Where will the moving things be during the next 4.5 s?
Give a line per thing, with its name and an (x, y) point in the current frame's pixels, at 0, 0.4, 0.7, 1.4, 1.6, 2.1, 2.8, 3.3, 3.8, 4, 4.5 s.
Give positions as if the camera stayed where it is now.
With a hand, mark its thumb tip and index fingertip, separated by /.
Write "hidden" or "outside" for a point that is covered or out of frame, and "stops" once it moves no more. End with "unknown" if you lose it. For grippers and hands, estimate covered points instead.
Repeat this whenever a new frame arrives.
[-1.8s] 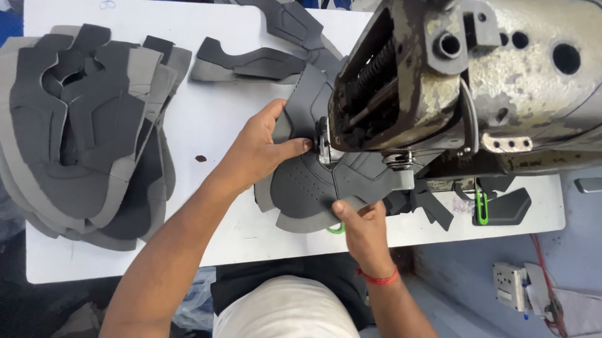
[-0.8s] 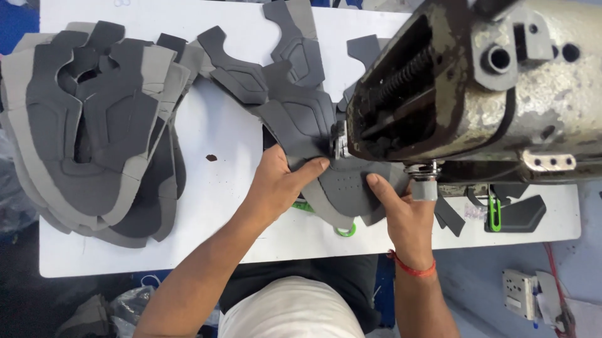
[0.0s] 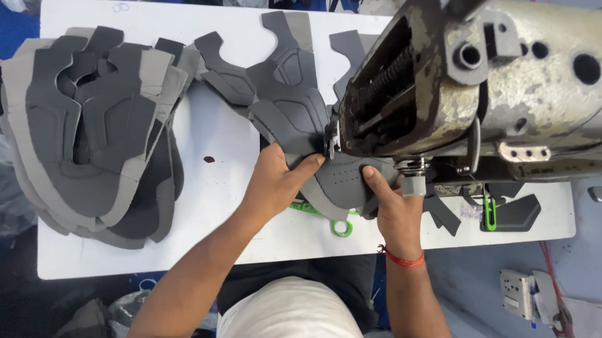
gray and black shoe upper: (329, 160) (331, 163) (331, 163) (331, 163) (331, 163) (331, 163) (331, 163) (312, 160) (311, 152) (306, 145) (299, 125)
gray and black shoe upper: (263, 70) (263, 70) (259, 86) (240, 121) (236, 127) (221, 134) (255, 64) stops
green-handled scissors: (312, 208) (312, 208) (300, 226) (291, 232) (270, 226) (262, 211) (295, 216) (312, 215) stops
left hand: (321, 158)/(316, 164) (261, 148)/(238, 126) (269, 137)/(259, 120) (231, 140)/(212, 121) (241, 165)/(219, 132) (237, 176)/(214, 137) (283, 174)/(294, 170) (313, 170)/(315, 169) (315, 164)/(316, 160) (314, 156)/(317, 152) (312, 135)/(313, 128)
right hand: (371, 168)/(376, 155) (345, 232)/(346, 218) (337, 241)/(340, 225) (310, 258)/(323, 260) (290, 252)/(304, 251) (280, 240)/(288, 243) (332, 243)/(333, 213) (370, 189)/(392, 177) (375, 170)/(383, 158) (376, 161)/(377, 154) (375, 140)/(371, 145)

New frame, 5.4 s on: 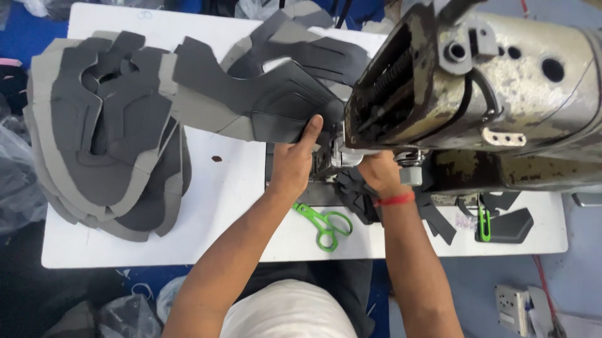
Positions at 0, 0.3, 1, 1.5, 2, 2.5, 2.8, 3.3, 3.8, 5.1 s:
gray and black shoe upper: (301, 105) (302, 105) (304, 91) (303, 91) (303, 104) (292, 109) (295, 131) stops
gray and black shoe upper: (103, 124) (103, 124) (103, 124) (103, 124) (103, 124) (103, 124) (103, 124) (103, 124) (103, 124) (100, 104)
left hand: (319, 122)/(320, 111) (326, 121)/(326, 112) (329, 113)/(330, 114) (330, 109)/(330, 104) (325, 119)/(323, 108) (318, 119)/(315, 109) (304, 174)/(304, 168) (271, 241)/(266, 240) (174, 206)/(134, 179) (89, 130)/(29, 118)
right hand: (364, 142)/(361, 133) (371, 130)/(360, 120) (405, 111)/(392, 96) (432, 109)/(423, 96) (413, 137)/(405, 121) (415, 151)/(417, 142) (455, 132)/(457, 126) (433, 107)/(440, 93) (413, 102)/(426, 77) (439, 129)/(442, 127)

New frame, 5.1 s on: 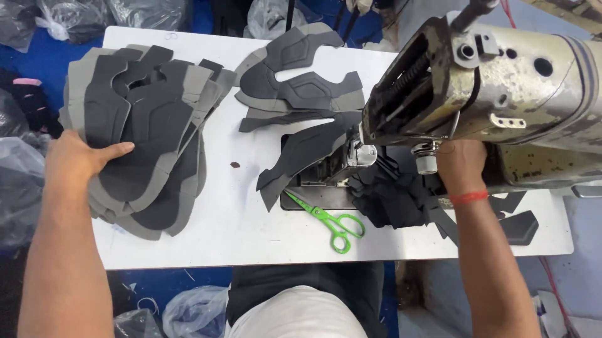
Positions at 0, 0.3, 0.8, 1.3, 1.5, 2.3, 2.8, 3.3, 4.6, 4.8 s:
gray and black shoe upper: (141, 127) (117, 127) (206, 225) (404, 260) (395, 253) (393, 244) (394, 246) (354, 241) stops
black L-shaped fabric piece: hidden hidden hidden (482, 175) (542, 201) (370, 253) (369, 254) (323, 247) stops
left hand: (132, 150)/(79, 140) (116, 134)/(55, 120) (172, 287)/(160, 243) (359, 288)/(355, 272) (357, 265)/(356, 248) (349, 256)/(357, 258) (367, 279)/(365, 262) (335, 271)/(331, 255) (337, 268)/(336, 251) (336, 267)/(336, 251)
right hand: (448, 145)/(451, 144) (406, 171)/(425, 158) (407, 178)/(424, 170) (494, 196)/(504, 192) (565, 256)/(566, 246) (376, 290)/(376, 273) (382, 290)/(380, 275) (369, 282)/(358, 262) (359, 279)/(354, 271) (358, 279)/(355, 272)

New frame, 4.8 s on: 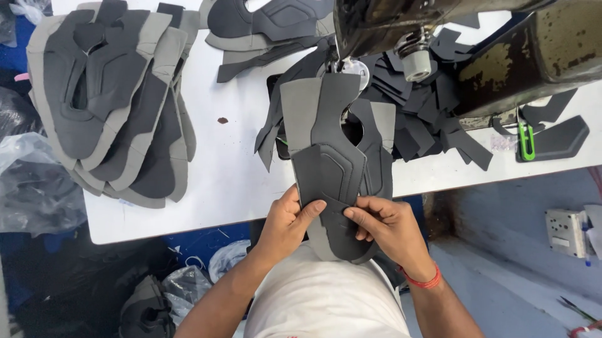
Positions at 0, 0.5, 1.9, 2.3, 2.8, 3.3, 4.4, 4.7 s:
gray and black shoe upper: (343, 169) (339, 176) (348, 170) (347, 171) (336, 171) (338, 174) (383, 178) (380, 173)
black L-shaped fabric piece: (311, 183) (308, 195) (294, 184) (294, 184) (299, 187) (306, 196) (355, 188) (350, 186)
left hand: (322, 203)/(323, 187) (334, 221)/(329, 210) (326, 204)/(318, 188) (328, 205)/(320, 190) (330, 207)/(325, 195) (336, 216)/(332, 201) (369, 187)/(361, 178) (360, 170)/(340, 175)
right hand: (352, 213)/(349, 207) (355, 220)/(354, 214) (382, 202)/(382, 185) (386, 200)/(386, 183) (409, 182)/(428, 160) (355, 210)/(355, 191) (386, 222)/(396, 210) (383, 216)/(392, 205)

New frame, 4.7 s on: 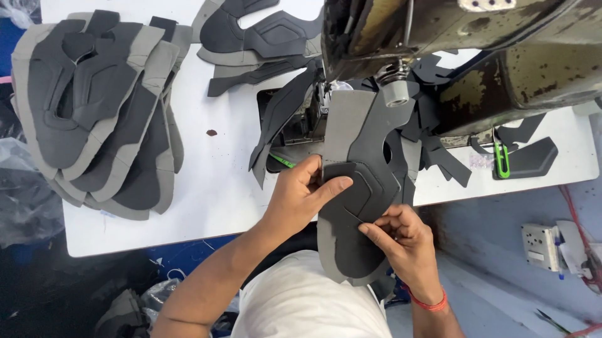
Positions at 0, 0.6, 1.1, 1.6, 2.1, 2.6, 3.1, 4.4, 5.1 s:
gray and black shoe upper: (365, 186) (355, 177) (307, 174) (300, 171) (299, 169) (295, 163) (298, 153) (331, 141) (336, 142)
black L-shaped fabric piece: (336, 197) (330, 189) (278, 179) (271, 174) (270, 172) (268, 165) (280, 155) (309, 148) (313, 142)
left hand: (346, 182)/(326, 187) (336, 159)/(315, 175) (304, 140)/(275, 153) (302, 137)/(280, 150) (303, 134)/(279, 145) (302, 127)/(277, 136) (303, 107)/(287, 120) (307, 105)/(286, 124) (311, 145)/(295, 107)
right hand: (367, 227)/(376, 216) (357, 221)/(367, 215) (302, 221)/(310, 209) (293, 215)/(304, 204) (291, 209)/(301, 200) (288, 200)/(300, 192) (299, 180)/(333, 135) (347, 166)/(359, 98) (357, 166)/(358, 138)

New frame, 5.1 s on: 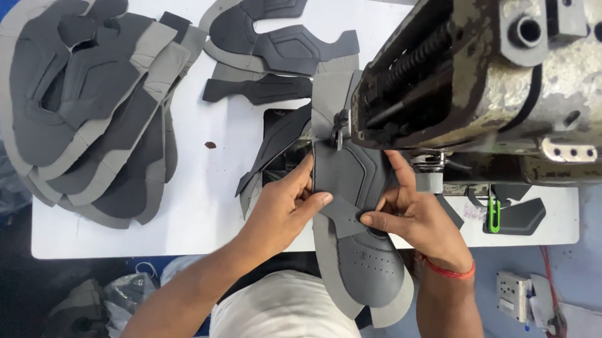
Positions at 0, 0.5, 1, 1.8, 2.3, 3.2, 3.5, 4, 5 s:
gray and black shoe upper: (353, 192) (358, 178) (358, 165) (333, 171) (320, 176) (326, 155) (323, 150) (345, 162) (349, 151)
black L-shaped fabric piece: (328, 188) (341, 178) (342, 164) (343, 155) (333, 161) hidden hidden hidden hidden
left hand: (329, 197)/(317, 149) (334, 175)/(320, 135) (334, 152)/(326, 116) (343, 162)/(338, 121) (331, 170)/(328, 117) (338, 149)/(363, 109) (335, 138)/(351, 100) (338, 137)/(332, 86) (338, 148)/(328, 128)
right hand: (369, 218)/(374, 187) (372, 196)/(382, 175) (368, 180)/(381, 182) (352, 173)/(374, 142) (376, 161)/(380, 160) (379, 151)/(368, 161) (392, 260)/(352, 283) (367, 205)/(347, 220) (374, 191)/(378, 176)

